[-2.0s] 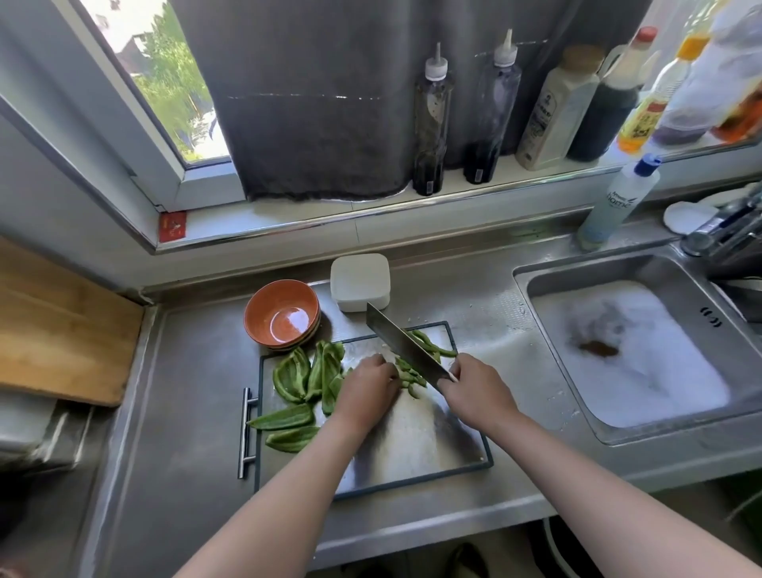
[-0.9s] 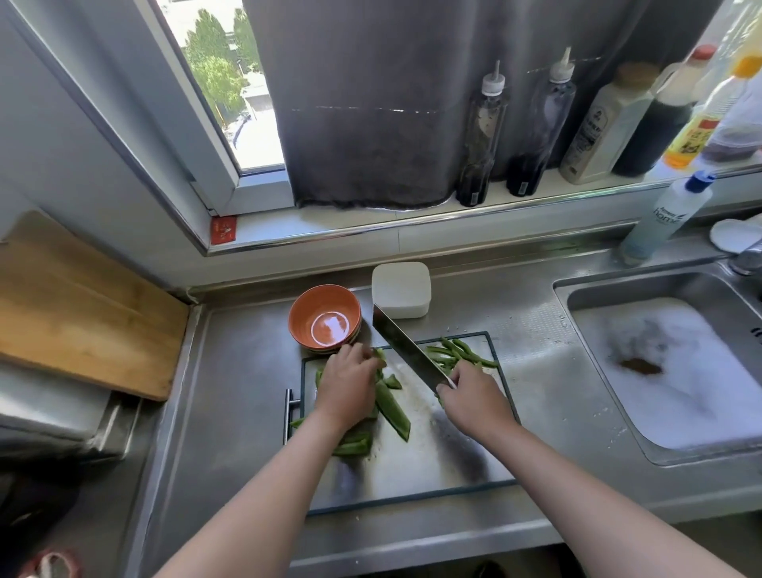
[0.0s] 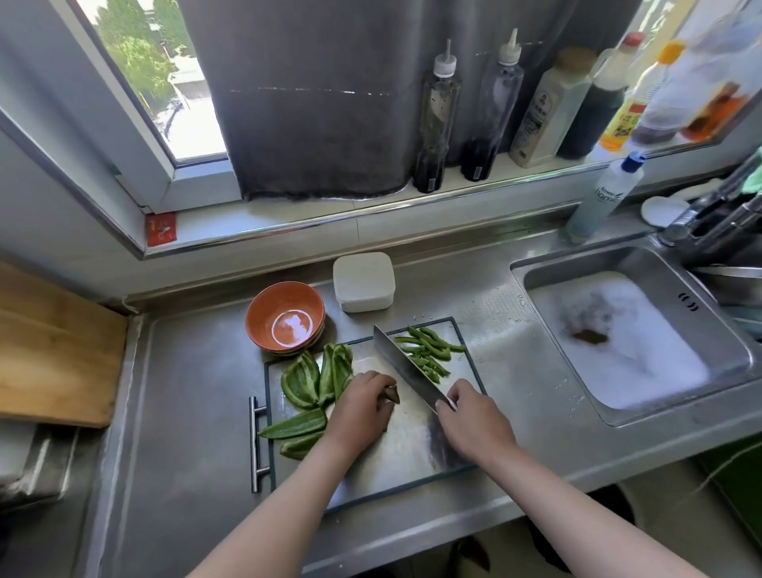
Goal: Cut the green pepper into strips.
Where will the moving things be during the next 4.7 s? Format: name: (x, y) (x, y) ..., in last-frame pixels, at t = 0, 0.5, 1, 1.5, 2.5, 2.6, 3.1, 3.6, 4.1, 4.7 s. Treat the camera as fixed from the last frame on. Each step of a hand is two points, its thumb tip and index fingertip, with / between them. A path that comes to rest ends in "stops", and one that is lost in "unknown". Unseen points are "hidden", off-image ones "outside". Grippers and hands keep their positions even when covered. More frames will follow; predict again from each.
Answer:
steel kitchen cleaver: (410, 371) (401, 376) (405, 389) (404, 384) (406, 388) (406, 388) (403, 374) (395, 377) (409, 385) (393, 363)
long green pepper piece: (388, 394) (401, 387) hidden hidden hidden hidden hidden (394, 380) hidden hidden
left hand: (388, 402)/(394, 387) (401, 400)/(402, 397) (400, 406)/(405, 398) (402, 404)/(409, 394) (398, 410)/(406, 395) (399, 410)/(407, 395) (400, 400)/(404, 397) (403, 394)/(404, 393) stops
right hand: (440, 395)/(447, 399) (439, 398)/(440, 398) (448, 413)/(448, 412) (454, 415)/(452, 416) (458, 422)/(456, 422) (457, 423)/(454, 422) (441, 401)/(446, 409) (434, 397)/(439, 405) (450, 413)/(458, 423) (424, 390)/(429, 400)

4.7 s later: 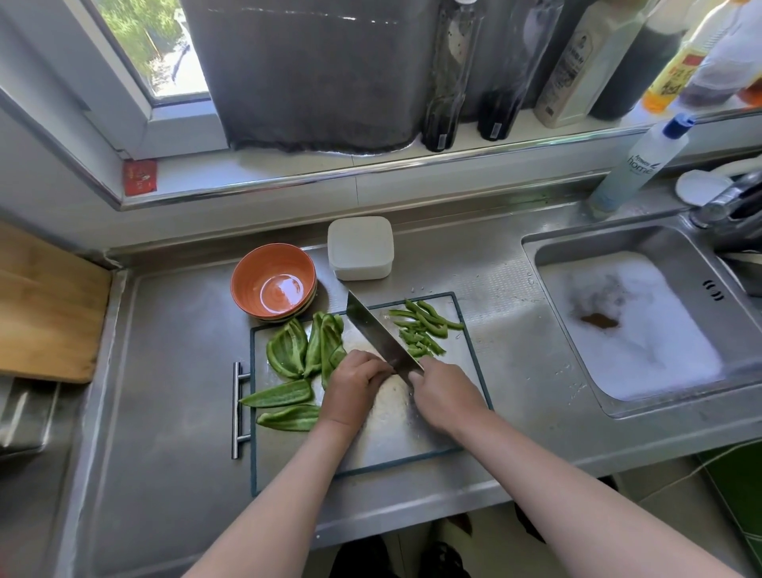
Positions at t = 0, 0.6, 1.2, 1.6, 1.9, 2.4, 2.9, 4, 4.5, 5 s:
steel kitchen cleaver: (383, 338) (394, 358) (378, 337) (385, 336) (393, 341) (400, 339) (409, 340) (387, 346) (404, 337) (404, 349)
long green pepper piece: hidden hidden hidden (378, 374) (374, 383) (367, 399) (364, 390) (362, 390) (371, 390) (378, 404)
small green pepper scrap: hidden hidden hidden hidden (394, 375) (382, 390) (382, 390) (382, 390) hidden hidden
left hand: (389, 369)/(388, 372) (385, 374)/(385, 371) (386, 369)/(385, 372) (390, 376)/(386, 369) (398, 385)/(391, 372) (373, 359)/(347, 329) (307, 314)/(323, 311) (356, 381)/(354, 363) (390, 398)/(383, 386) (393, 383)/(384, 371)
right hand: (415, 369)/(420, 380) (429, 387)/(438, 399) (408, 369)/(414, 381) (414, 372)/(416, 379) (422, 373)/(425, 381) (433, 368)/(436, 382) (462, 364)/(463, 356) (425, 372)/(436, 379) (439, 368)/(451, 378) (435, 378)/(446, 390)

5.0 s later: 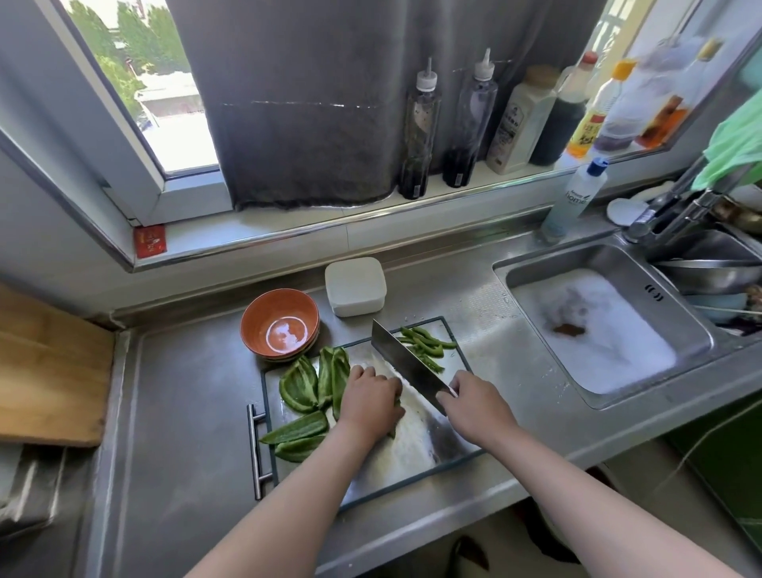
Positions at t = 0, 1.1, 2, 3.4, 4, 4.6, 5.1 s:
steel kitchen cleaver: (411, 366) (717, 387) (418, 361) (398, 391) (404, 392) stops
long green pepper piece: (392, 423) (385, 415) (385, 415) (403, 399) (409, 399) (419, 405) (423, 407)
left hand: (403, 402)/(393, 392) (699, 473)/(680, 453) (364, 403)/(382, 391) (400, 416)/(414, 399) (407, 402)/(411, 398) stops
right hand: (442, 388)/(454, 397) (757, 429)/outside (453, 382)/(463, 396) (448, 414)/(434, 400) (454, 414)/(441, 410) (457, 411)/(450, 416) (457, 410)/(453, 414)

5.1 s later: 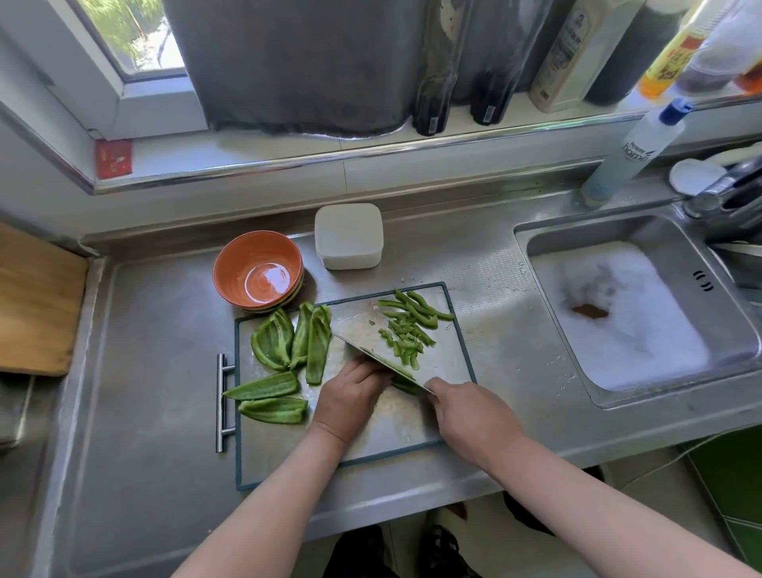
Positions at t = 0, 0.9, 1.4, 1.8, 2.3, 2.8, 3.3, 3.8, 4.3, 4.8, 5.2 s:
steel kitchen cleaver: (385, 364) (378, 366) (387, 373) (389, 371) (381, 362) (378, 361) (383, 353) (382, 360) (377, 367) (380, 374) (398, 335)
long green pepper piece: (401, 384) (398, 380) (394, 376) (399, 380) (400, 381) (401, 382) (398, 382) (402, 380) (392, 378) (387, 375) (398, 379)
right hand: (439, 393)/(434, 396) (430, 396)/(425, 394) (443, 405)/(437, 403) (447, 403)/(440, 405) (441, 392)/(435, 396) (438, 389)/(433, 395) (428, 376)/(435, 385) (437, 382)/(433, 382) (431, 388)/(434, 386) (436, 401)/(437, 400) (435, 366)/(445, 377)

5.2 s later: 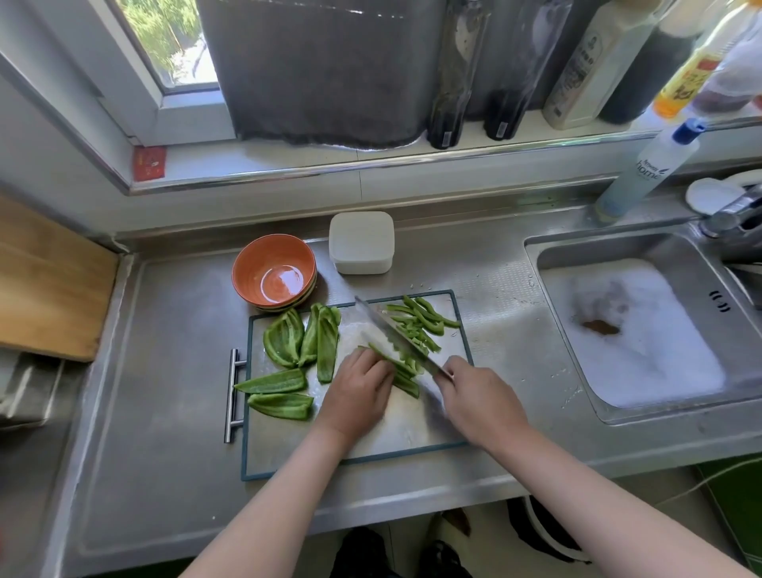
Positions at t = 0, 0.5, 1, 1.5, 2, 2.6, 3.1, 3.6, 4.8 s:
steel kitchen cleaver: (402, 338) (414, 317) (395, 351) (393, 372) (387, 382) (390, 382) (390, 376) (393, 377) (382, 381)
left hand: (389, 372)/(389, 372) (389, 349)/(397, 343) (390, 386)/(394, 382) (388, 386)/(389, 386) (385, 388)/(395, 382) (388, 385)/(394, 379) (388, 385)/(391, 383) (388, 387)/(390, 384) (385, 394)/(397, 379)
right hand: (438, 370)/(447, 381) (445, 351)/(451, 366) (435, 374)/(444, 383) (432, 396)/(442, 403) (434, 409)/(439, 409) (448, 413)/(445, 411) (447, 407)/(447, 410) (449, 408)/(449, 412) (436, 406)/(437, 404)

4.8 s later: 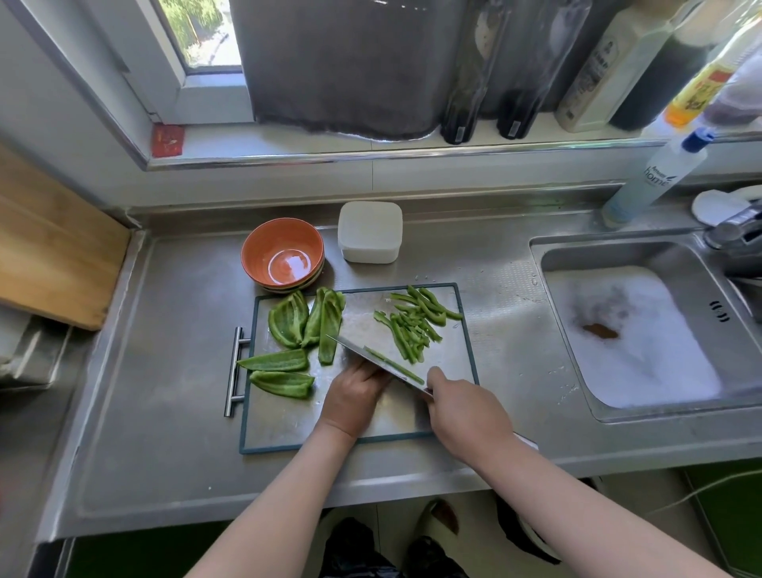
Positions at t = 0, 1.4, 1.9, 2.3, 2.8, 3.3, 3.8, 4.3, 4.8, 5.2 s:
steel kitchen cleaver: (383, 364) (371, 349) (377, 351) (378, 357) (381, 345) (388, 351) (388, 355) (394, 361) (388, 358) (382, 357)
left hand: (385, 379)/(398, 365) (384, 372)/(388, 371) (384, 372)/(389, 371) (385, 374)/(393, 370) (388, 372)/(388, 373) stops
right hand: (435, 391)/(436, 389) (427, 383)/(421, 384) (434, 387)/(429, 389) (438, 390)/(426, 386) (431, 378)/(426, 384) (441, 378)/(441, 382) (431, 387)/(437, 395) (440, 394)/(444, 402) (439, 393)/(439, 396) (439, 393)/(432, 395)

